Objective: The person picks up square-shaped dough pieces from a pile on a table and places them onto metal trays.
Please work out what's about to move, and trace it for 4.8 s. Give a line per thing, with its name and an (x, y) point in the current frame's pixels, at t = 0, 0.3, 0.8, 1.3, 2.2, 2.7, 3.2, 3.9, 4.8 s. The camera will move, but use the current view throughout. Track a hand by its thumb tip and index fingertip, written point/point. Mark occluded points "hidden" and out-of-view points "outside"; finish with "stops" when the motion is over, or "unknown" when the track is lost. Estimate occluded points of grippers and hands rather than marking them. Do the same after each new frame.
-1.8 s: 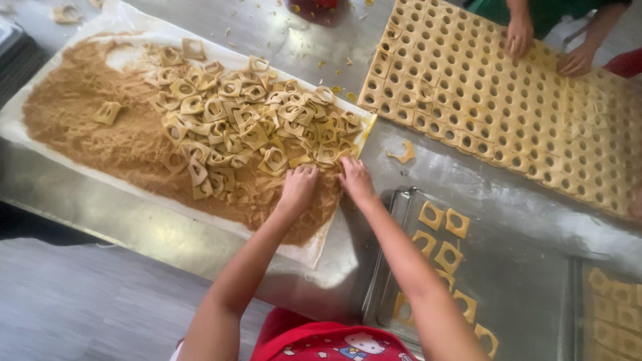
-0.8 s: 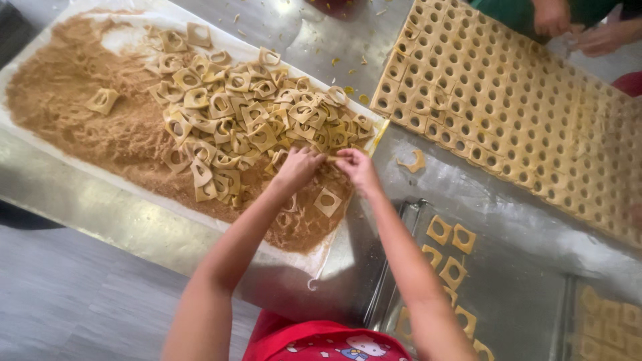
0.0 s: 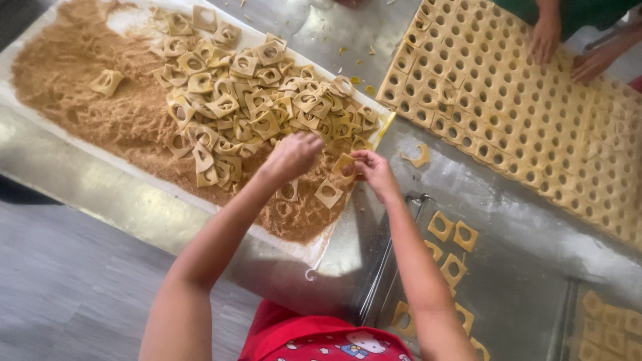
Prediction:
left hand: (315, 150)/(322, 147) (307, 159)/(318, 158) (316, 154)/(312, 160) (297, 207)/(298, 204) (272, 149)/(276, 150) (274, 159)/(273, 164) (285, 199)/(286, 194) (285, 170)/(287, 165) (295, 159)/(292, 147)
right hand: (356, 162)/(350, 156) (354, 164)/(354, 156) (347, 173)/(344, 163) (316, 204)/(315, 200) (311, 160)/(309, 157) (307, 164)/(303, 160) (326, 199)/(324, 191) (330, 175)/(324, 162) (327, 170)/(326, 159)

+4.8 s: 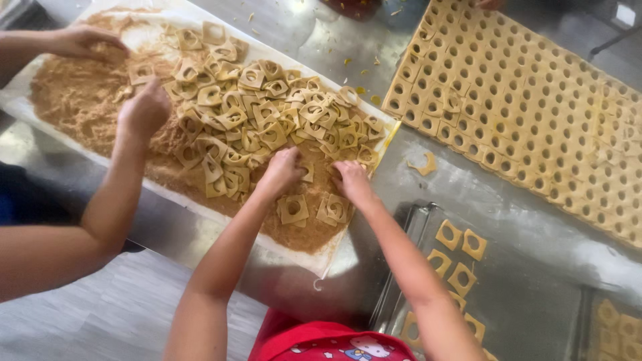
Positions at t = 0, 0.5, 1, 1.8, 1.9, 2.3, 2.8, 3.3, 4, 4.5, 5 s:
square dough piece with hole: (333, 209) (333, 209) (333, 209) (333, 209) (333, 209) (333, 209) (333, 209) (329, 205) (332, 214) (409, 227) outside
square dough piece with hole: (293, 209) (293, 209) (296, 205) (303, 217) (303, 217) (303, 217) (303, 217) (298, 202) (292, 209) (298, 187) (469, 302)
left hand: (303, 167)/(300, 155) (304, 178)/(303, 175) (298, 209)/(298, 206) (347, 140)/(358, 127) (350, 137)/(359, 131) (308, 174)/(316, 168) (291, 179)/(292, 174) (295, 214)/(292, 209) (301, 229)/(305, 215) (300, 192)/(294, 170) (465, 291)/(469, 278)
right hand: (335, 176)/(334, 165) (363, 167)/(361, 156) (325, 226)/(323, 213) (370, 160)/(371, 156) (360, 171)/(354, 160) (344, 195)/(340, 184) (349, 180)/(346, 178) (330, 199)/(329, 194) (330, 221)/(328, 207) (418, 226)/(424, 209) (554, 356)/(555, 339)

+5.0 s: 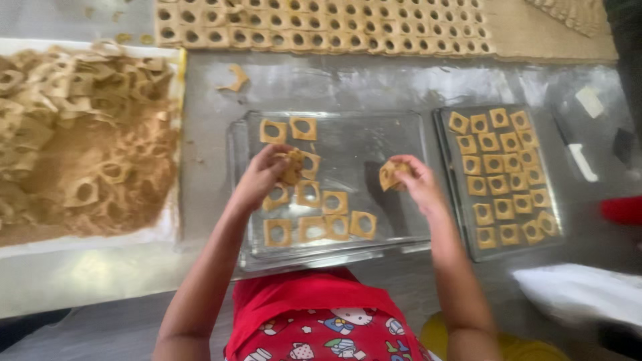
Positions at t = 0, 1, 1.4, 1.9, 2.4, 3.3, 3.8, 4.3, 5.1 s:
square dough piece with hole: (394, 174) (375, 175) (379, 151) (387, 127) (427, 122) (408, 133) stops
square dough piece with hole: (290, 165) (338, 160) (348, 150) (340, 124) (387, 128) (364, 143) (360, 134) stops
left hand: (285, 159)/(290, 148) (338, 158)/(337, 151) (348, 147)/(348, 144) (339, 124)/(348, 119) (377, 133)/(385, 123) (339, 141)/(340, 137) (347, 152)/(346, 149) (348, 177)/(351, 171) (376, 230)/(377, 224)
right hand: (394, 172)/(392, 159) (381, 169)/(379, 157) (385, 150)/(385, 143) (386, 126)/(384, 115) (423, 126)/(422, 114) (369, 140)/(366, 130) (382, 149)/(381, 140) (379, 179)/(378, 169) (403, 161)/(407, 150)

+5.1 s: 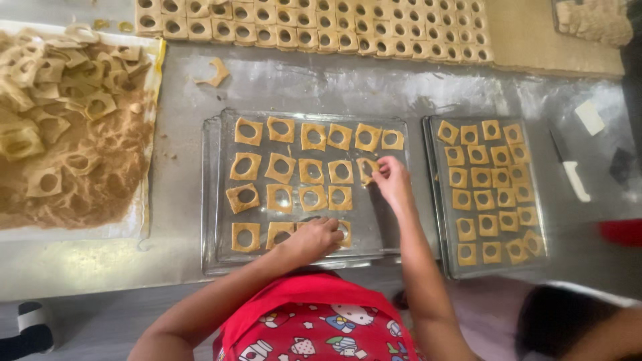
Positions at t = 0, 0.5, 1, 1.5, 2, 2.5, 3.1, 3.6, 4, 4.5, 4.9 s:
square dough piece with hole: hidden hidden (33, 182) (59, 166) (74, 162) (104, 141) (372, 175) (368, 166) (375, 175) stops
square dough piece with hole: (45, 182) (45, 182) (45, 182) (48, 187) (70, 188) (43, 177) (324, 185) (348, 202) hidden hidden hidden
left hand: (335, 245)/(337, 239) (271, 214)/(272, 208) (89, 214)/(86, 208) (39, 190)/(29, 190) (17, 188)/(17, 184) (25, 180)/(22, 184) (319, 195)/(318, 194) (340, 220)/(349, 217) (263, 213)/(268, 201) (35, 231)/(32, 225) outside
right hand: (375, 172)/(380, 162) (369, 143)/(370, 137) (241, 136)/(238, 128) (74, 169)/(65, 159) (95, 166)/(81, 158) (125, 143)/(121, 133) (386, 172)/(386, 159) (374, 172)/(375, 160) (260, 143)/(256, 136) (75, 132)/(37, 103) (40, 161)/(30, 149)

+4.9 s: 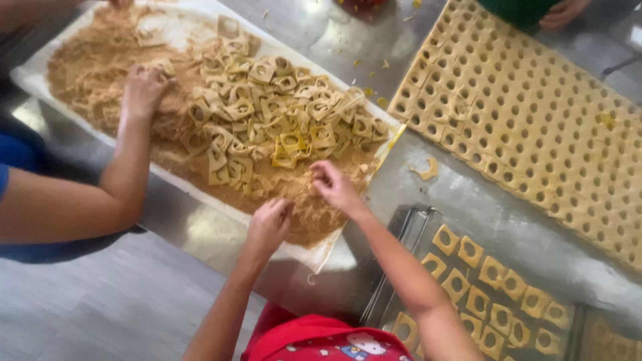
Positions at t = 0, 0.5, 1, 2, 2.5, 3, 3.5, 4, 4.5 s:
square dough piece with hole: hidden (323, 132) (327, 138) (390, 217) outside outside outside outside outside
square dough piece with hole: hidden (313, 180) (282, 174) (330, 191) outside (515, 350) outside stops
left hand: (287, 215)/(291, 205) (318, 200)/(317, 186) (296, 187)/(293, 175) (335, 198)/(328, 193) outside outside outside (338, 299)/(342, 289) (298, 271)/(301, 263)
right hand: (314, 184)/(313, 171) (333, 150)/(332, 139) (332, 151)/(335, 134) (403, 222)/(401, 211) outside outside (530, 333)/(534, 321) (342, 186)/(336, 177) (324, 190)/(326, 190)

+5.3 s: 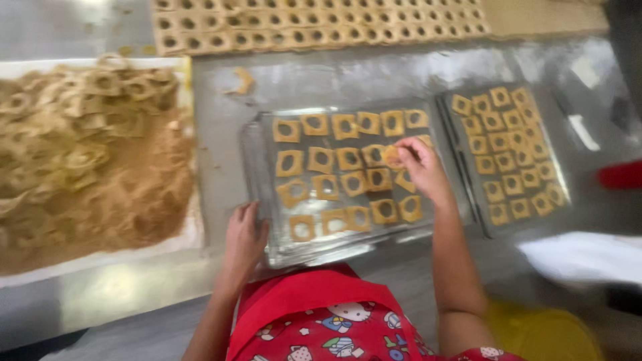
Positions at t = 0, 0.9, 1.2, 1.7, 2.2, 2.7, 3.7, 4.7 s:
metal baking tray: (353, 178) (353, 178) (366, 175) (383, 179) (455, 203) (527, 175) (506, 146) hidden
square dough piece with hole: (394, 155) (492, 206) (494, 208) (494, 208) (494, 208) (494, 208) hidden hidden
left hand: (265, 222)/(258, 204) (286, 244)/(286, 231) (286, 242)/(283, 232) (292, 228)/(290, 218) (355, 180)/(353, 175) (449, 109)/(445, 102) (284, 213)/(283, 199) (141, 265)/(141, 250)
right hand: (400, 154)/(396, 152) (459, 207)/(456, 197) (458, 209)/(461, 202) (464, 234)/(462, 227) (481, 315)/(484, 298) (499, 264)/(506, 259) (318, 177)/(312, 168) (104, 84)/(119, 65)

